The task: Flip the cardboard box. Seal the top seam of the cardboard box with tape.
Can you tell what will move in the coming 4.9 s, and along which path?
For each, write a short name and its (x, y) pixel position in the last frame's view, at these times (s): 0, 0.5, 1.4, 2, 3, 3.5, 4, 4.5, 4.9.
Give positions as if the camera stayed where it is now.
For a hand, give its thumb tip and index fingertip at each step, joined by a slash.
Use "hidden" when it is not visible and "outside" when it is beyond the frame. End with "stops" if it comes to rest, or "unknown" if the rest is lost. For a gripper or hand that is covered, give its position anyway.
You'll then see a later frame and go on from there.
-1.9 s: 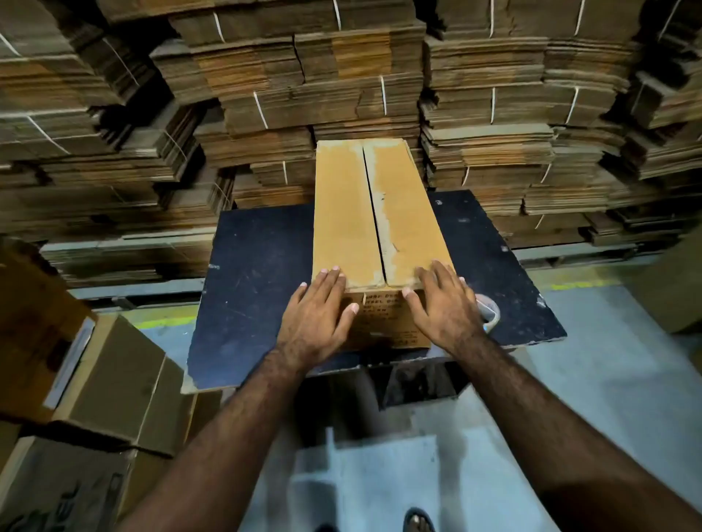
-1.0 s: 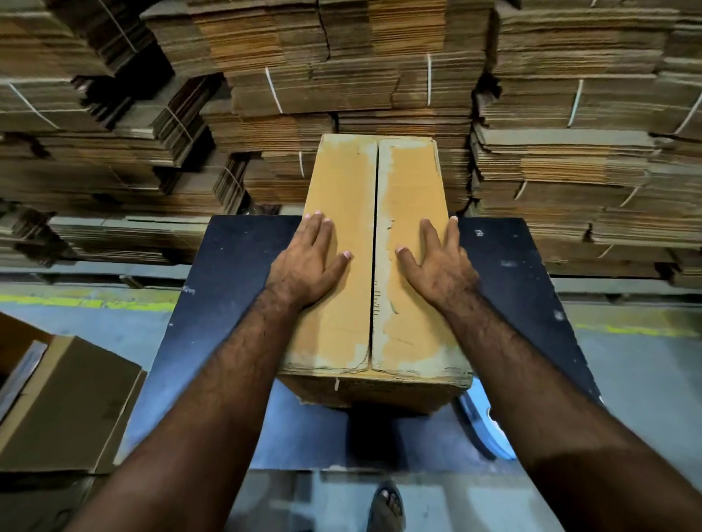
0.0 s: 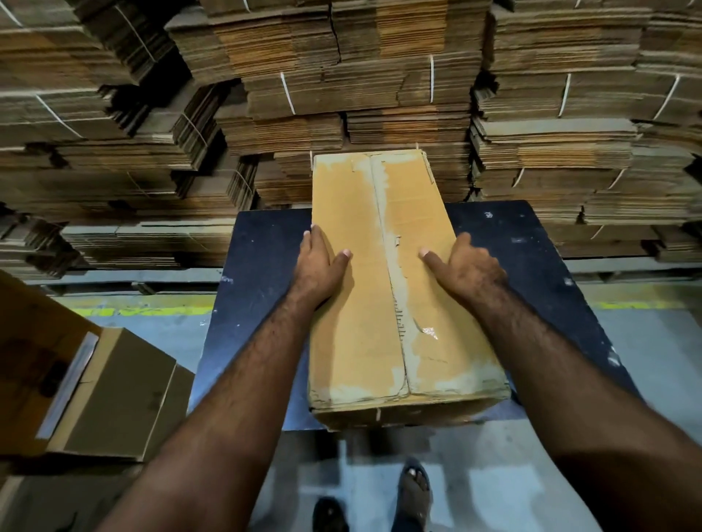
brown cardboard box: (395, 287) (327, 259) (377, 268) (372, 276) stops
blue tape dispenser with clear tape roll: (526, 372) (526, 372) (526, 372) (526, 372) (524, 367) (551, 331) (537, 203) (314, 275) (303, 256)
left hand: (345, 250)/(309, 223) (354, 277)/(295, 259) (332, 267)/(317, 246) (280, 257)/(271, 232) (490, 306)/(450, 257) (489, 304)/(451, 256) (422, 213)/(425, 242) (246, 216)/(270, 245) (263, 231)/(268, 236)
right hand: (425, 248)/(462, 246) (352, 205)/(355, 180) (388, 259)/(397, 226) (376, 254)/(392, 226) (541, 334)/(548, 339) (558, 346)/(574, 331) (545, 198)/(533, 197) (310, 273)/(304, 266) (292, 282)/(302, 236)

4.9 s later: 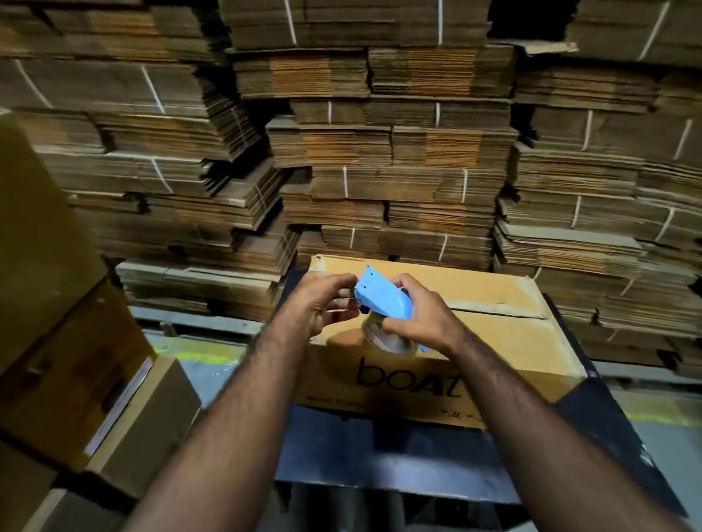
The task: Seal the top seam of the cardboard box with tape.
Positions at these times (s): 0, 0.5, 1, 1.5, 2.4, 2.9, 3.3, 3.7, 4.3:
blue tape dispenser with clear tape roll: (386, 307) (522, 236) (499, 234) (383, 173) (284, 233) (278, 232) (293, 224) (338, 221) (375, 234)
left hand: (357, 283)/(360, 288) (370, 248)/(376, 252) (341, 252)/(339, 261) (296, 220)/(292, 225) (294, 276)/(293, 285) (300, 288)/(299, 290) (312, 308)/(302, 278) (333, 298)/(304, 262) (334, 303)/(306, 266)
right hand: (380, 325)/(386, 291) (398, 283)/(401, 248) (397, 283)/(388, 255) (354, 263)/(354, 225) (326, 291)/(328, 261) (320, 291)/(323, 262) (322, 290)/(322, 266) (329, 282)/(326, 263) (344, 289)/(338, 270)

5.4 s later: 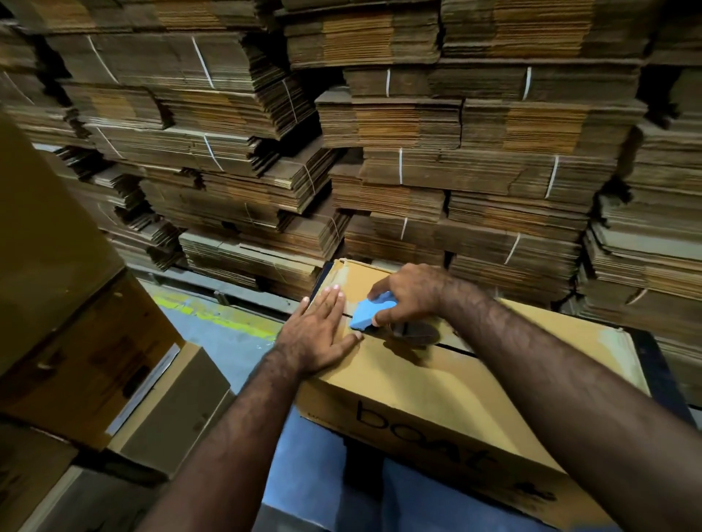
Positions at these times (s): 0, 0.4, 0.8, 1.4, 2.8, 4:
brown cardboard box: (466, 384) (466, 384) (466, 384) (466, 384) (462, 385) (424, 369)
blue tape dispenser with clear tape roll: (384, 316) (425, 331) (425, 330) (434, 329) (508, 350) (495, 349)
left hand: (360, 331)/(346, 288) (359, 336)/(342, 291) (382, 349)/(359, 297) (383, 348)/(348, 294) (421, 321)/(346, 285) (408, 323)/(373, 282)
right hand: (370, 317)/(370, 294) (410, 330)/(406, 303) (412, 327)/(409, 300) (422, 326)/(416, 299) (501, 355)/(481, 314) (491, 359)/(473, 327)

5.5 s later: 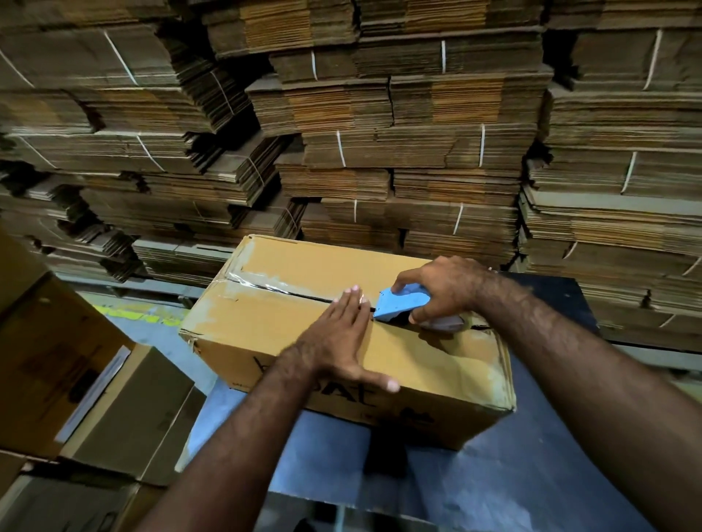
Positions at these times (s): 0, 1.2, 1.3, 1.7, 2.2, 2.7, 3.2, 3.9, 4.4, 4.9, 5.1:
blue tape dispenser with clear tape roll: (409, 306) (445, 310) (445, 310) (475, 311) (481, 316) (439, 311) (497, 320) (505, 317) (554, 334) (542, 337) (566, 343)
left hand: (395, 384)/(367, 296) (433, 380)/(408, 297) (436, 364)/(408, 293) (426, 389)/(410, 300) (460, 383)/(429, 294) (421, 383)/(406, 297) (448, 378)/(414, 296) (502, 385)/(456, 303) (493, 392)/(456, 311) (491, 349)/(480, 301) (490, 350)/(482, 301)
right hand: (407, 315)/(394, 286) (443, 319)/(426, 289) (443, 318)/(426, 288) (472, 315)/(448, 283) (480, 320)/(458, 289) (440, 314)/(423, 286) (496, 327)/(472, 294) (503, 328)/(480, 290) (565, 348)/(530, 304) (552, 354)/(525, 308) (573, 362)/(547, 314)

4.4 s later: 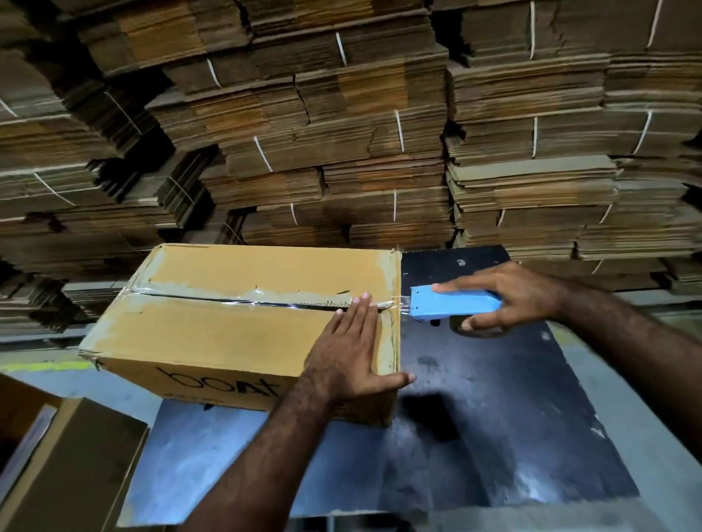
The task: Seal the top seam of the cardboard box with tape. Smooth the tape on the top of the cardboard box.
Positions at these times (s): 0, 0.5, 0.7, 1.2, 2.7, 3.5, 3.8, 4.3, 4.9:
blue tape dispenser with clear tape roll: (455, 306) (450, 310) (469, 312) (444, 306) (495, 423) hidden hidden hidden (457, 440)
left hand: (410, 373)/(372, 300) (406, 331)/(393, 286) (406, 332)/(395, 286) (415, 347)/(401, 293) (425, 320)/(415, 282) (419, 325)/(415, 290) (407, 320)/(387, 274) (393, 323)/(385, 276) (320, 312)/(304, 279)
right hand: (464, 318)/(433, 281) (459, 324)/(433, 285) (476, 329)/(450, 287) (439, 309)/(416, 284) (496, 470)/(488, 415) (432, 281)/(407, 278) (409, 290)/(419, 272) (409, 277)/(413, 275) (402, 282)/(420, 280)

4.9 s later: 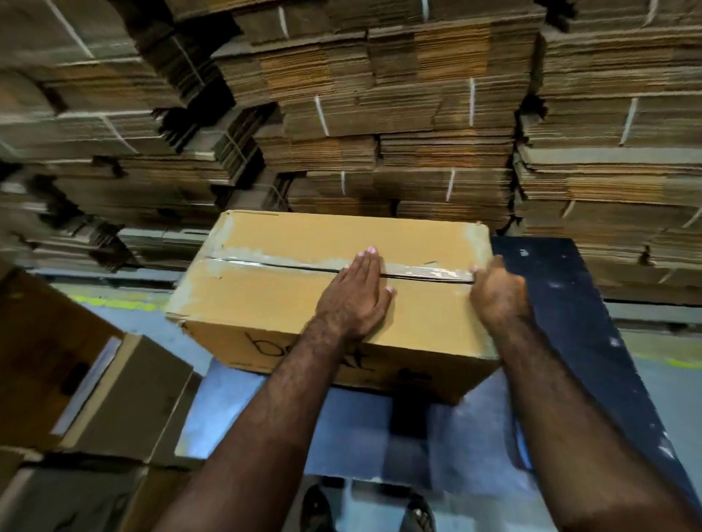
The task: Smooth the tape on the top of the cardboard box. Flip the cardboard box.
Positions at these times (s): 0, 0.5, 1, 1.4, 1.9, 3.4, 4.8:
brown cardboard box: (342, 302) (329, 300) (309, 290) (319, 289) (395, 312) (394, 302) (394, 302)
blue tape dispenser with clear tape roll: (523, 444) (523, 444) (523, 444) (523, 444) (523, 444) (609, 369) outside
left hand: (390, 284)/(374, 249) (236, 251)/(211, 233) (265, 212)/(255, 197) (325, 342)/(333, 302) (347, 302)/(316, 268) (418, 410)/(412, 350) (325, 454)/(339, 452)
right hand: (478, 264)/(495, 265) (474, 262)/(491, 263) (452, 270)/(476, 248) (399, 245)/(418, 226) (462, 321)/(476, 292) (597, 392)/(634, 345) outside/(381, 485)

